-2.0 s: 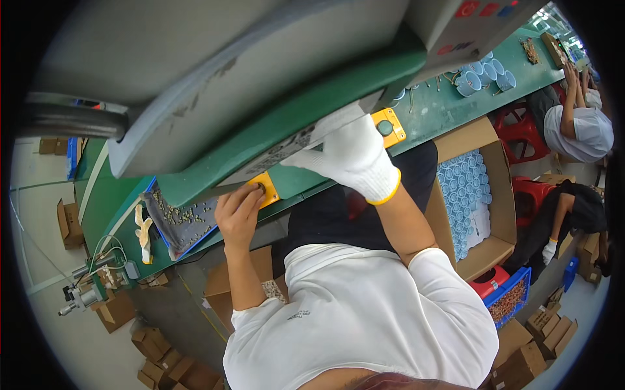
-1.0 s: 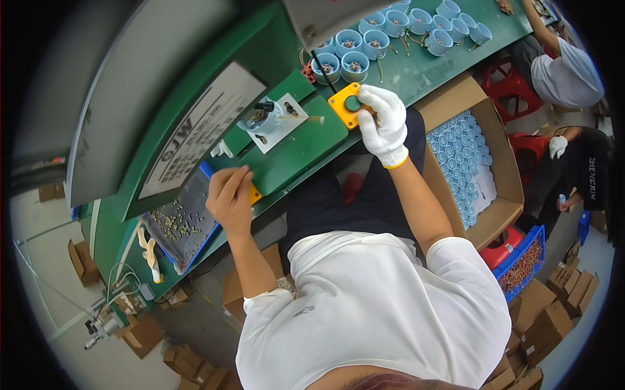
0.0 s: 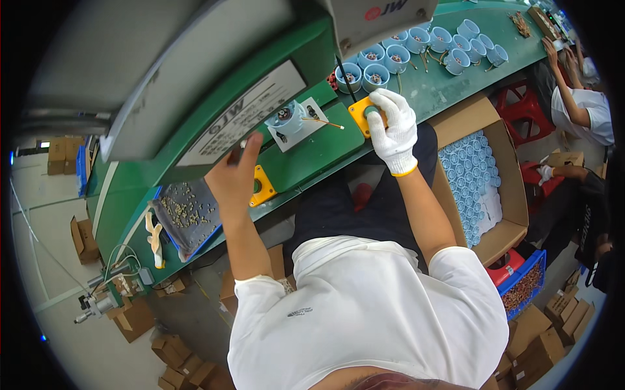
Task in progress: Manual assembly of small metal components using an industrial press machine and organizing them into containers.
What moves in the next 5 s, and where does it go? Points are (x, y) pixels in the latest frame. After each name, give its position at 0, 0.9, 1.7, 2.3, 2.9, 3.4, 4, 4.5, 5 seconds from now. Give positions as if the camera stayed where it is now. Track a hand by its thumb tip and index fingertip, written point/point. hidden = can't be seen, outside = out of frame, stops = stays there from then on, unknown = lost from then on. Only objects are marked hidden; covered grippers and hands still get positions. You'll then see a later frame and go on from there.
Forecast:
light blue cup with wire: (285, 117) (285, 117) (285, 117) (285, 117) (303, 105) hidden hidden hidden hidden
light blue cup with wire: (456, 61) (456, 61) (456, 61) (456, 61) (456, 61) (456, 61) (462, 68) (292, 123) (299, 128)
left hand: (256, 135)/(252, 136) (271, 115)/(264, 109) (232, 173)/(226, 166) (211, 175)/(211, 171) (248, 162)/(249, 161) (251, 159)/(251, 160) (243, 165)/(245, 166) (255, 157)/(249, 149) (262, 160)/(258, 157)
right hand: (370, 113)/(374, 98) (371, 116)/(376, 99) (374, 111)/(378, 100) (374, 117)/(379, 100) (294, 128)/(314, 75) (352, 17)/(365, 21) (460, 79)/(468, 74) (280, 138)/(284, 94) (277, 136)/(283, 101)

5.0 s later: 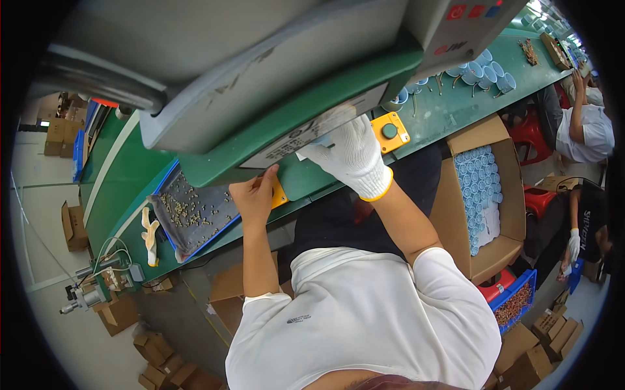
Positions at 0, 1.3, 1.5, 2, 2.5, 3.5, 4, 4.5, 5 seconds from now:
left hand: (274, 166)/(269, 163) (266, 183)/(264, 178) (283, 169)/(282, 162) (285, 175)/(280, 169) (267, 123)/(261, 108) (274, 194)/(265, 190) (224, 176)/(218, 166) (232, 175)/(227, 167) (231, 178)/(230, 173)
right hand: (298, 145)/(309, 110) (381, 136)/(384, 117) (385, 134)/(389, 115) (386, 132)/(392, 115) (387, 130)/(393, 115) (392, 138)/(388, 130) (396, 132)/(390, 118) (385, 134)/(382, 124) (357, 135)/(365, 107)

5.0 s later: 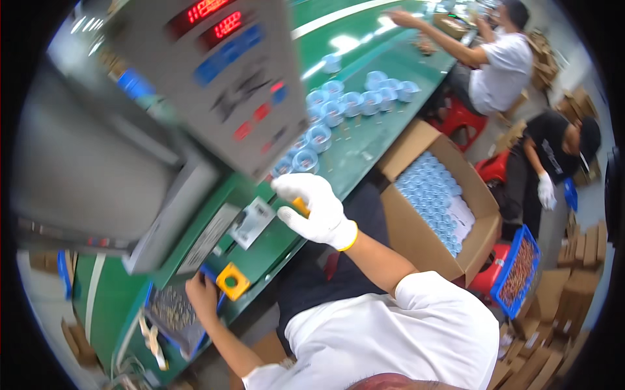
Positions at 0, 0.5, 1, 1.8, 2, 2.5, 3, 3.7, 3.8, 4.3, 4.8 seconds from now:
light blue cup with wire: (244, 224) (280, 184) hidden hidden hidden hidden hidden hidden hidden hidden hidden
light blue cup with wire: (318, 137) (318, 137) (297, 165) (252, 229) hidden hidden hidden hidden hidden hidden hidden
left hand: (205, 278)/(202, 274) (207, 280)/(203, 274) (207, 280)/(203, 274) (208, 277)/(205, 273) (205, 276)/(202, 274) (205, 271)/(203, 272) (243, 277)/(241, 278) (241, 276)/(239, 277) (242, 275)/(240, 276) (237, 277)/(235, 277) (236, 277)/(235, 279)
right hand: (280, 213)/(277, 189) (266, 182)/(273, 165) (281, 116)/(284, 109) (242, 234)/(231, 204) (241, 234)/(228, 205) (246, 237)/(246, 222) (250, 234)/(251, 223) (249, 236)/(252, 225) (248, 236)/(249, 222) (240, 237)/(236, 211) (246, 239)/(243, 216)

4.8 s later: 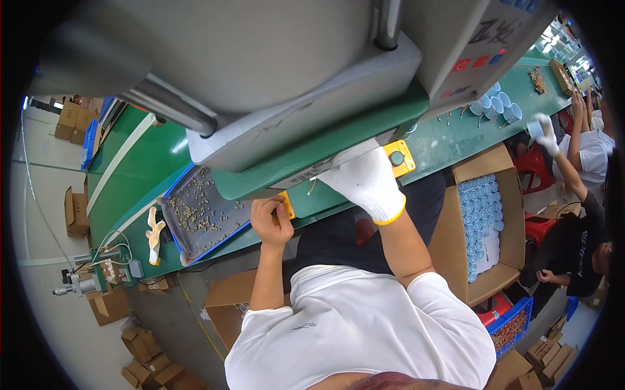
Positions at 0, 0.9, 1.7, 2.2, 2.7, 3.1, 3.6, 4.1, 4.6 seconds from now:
blue tray of small metal parts: (205, 212) (205, 212) (205, 212) (205, 212) (205, 212) (205, 212) (205, 212) (215, 199) (199, 203)
left hand: (281, 201)/(279, 203) (273, 179)/(271, 182) (294, 183)/(290, 179) (292, 148)/(285, 129) (318, 141)/(324, 110) (288, 201)/(284, 195) (247, 201)/(237, 197) (172, 218)/(169, 219) (146, 216)/(142, 213)
right hand: (318, 169)/(326, 144) (388, 147)/(387, 143) (386, 144)/(390, 148) (383, 140)/(381, 135) (387, 142)/(386, 137) (400, 158)/(397, 147) (414, 151)/(400, 138) stops

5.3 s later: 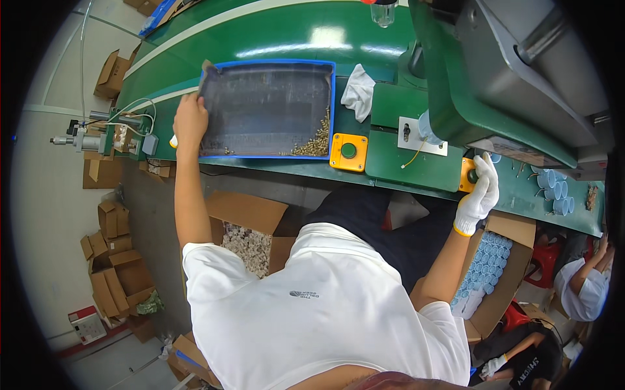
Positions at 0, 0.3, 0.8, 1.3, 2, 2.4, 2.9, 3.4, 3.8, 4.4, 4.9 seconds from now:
blue tray of small metal parts: (267, 110) (275, 121) stops
light blue cup with wire: (429, 128) (429, 128) (429, 128) (429, 128) (466, 148) hidden hidden hidden hidden hidden hidden
light blue cup with wire: (494, 152) (494, 152) (494, 152) (494, 152) (494, 152) (494, 152) (499, 161) (442, 140) (440, 141) (448, 134) (448, 134)
left hand: (198, 99)/(194, 95) (243, 117)/(234, 109) (254, 132)/(250, 142) (286, 141)/(277, 141) (312, 136)/(313, 132) (312, 135)/(313, 129) (320, 135)/(318, 131) (314, 136)/(314, 130) (313, 135)/(314, 128) (334, 154)/(337, 150) (355, 124)/(361, 117)
right hand: (486, 174)/(478, 158) (485, 176)/(479, 160) (487, 177)/(479, 162) (488, 175)/(479, 169) (450, 136)/(482, 114) (494, 77)/(499, 81) (494, 174)/(501, 171) (415, 144)/(448, 112) (413, 136)/(444, 110) (470, 178)/(475, 171) (481, 166)/(476, 153)

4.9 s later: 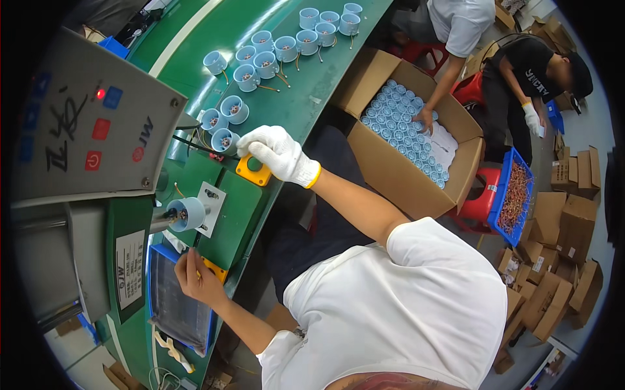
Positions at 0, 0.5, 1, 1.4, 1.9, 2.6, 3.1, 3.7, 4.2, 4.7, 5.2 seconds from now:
light blue cup with wire: (246, 77) (246, 77) (246, 77) (246, 77) (246, 77) (246, 77) (246, 77) (246, 77) (243, 89) (240, 103) (237, 118)
left hand: (194, 256)/(189, 250) (200, 255)/(197, 254) (171, 236)/(165, 236) (184, 216)/(178, 215) (211, 267)/(204, 265) (190, 274)/(181, 269) (192, 274)/(189, 272) (195, 274)/(193, 272) stops
right hand: (250, 150)/(240, 148) (252, 160)/(242, 150) (254, 159)/(245, 150) (250, 164)/(242, 156) (254, 168)/(253, 164) (259, 169)/(246, 155) (261, 165)/(247, 154) (188, 232)/(157, 199) (182, 87)/(183, 83) (233, 84)/(233, 76) (230, 146)/(230, 132)

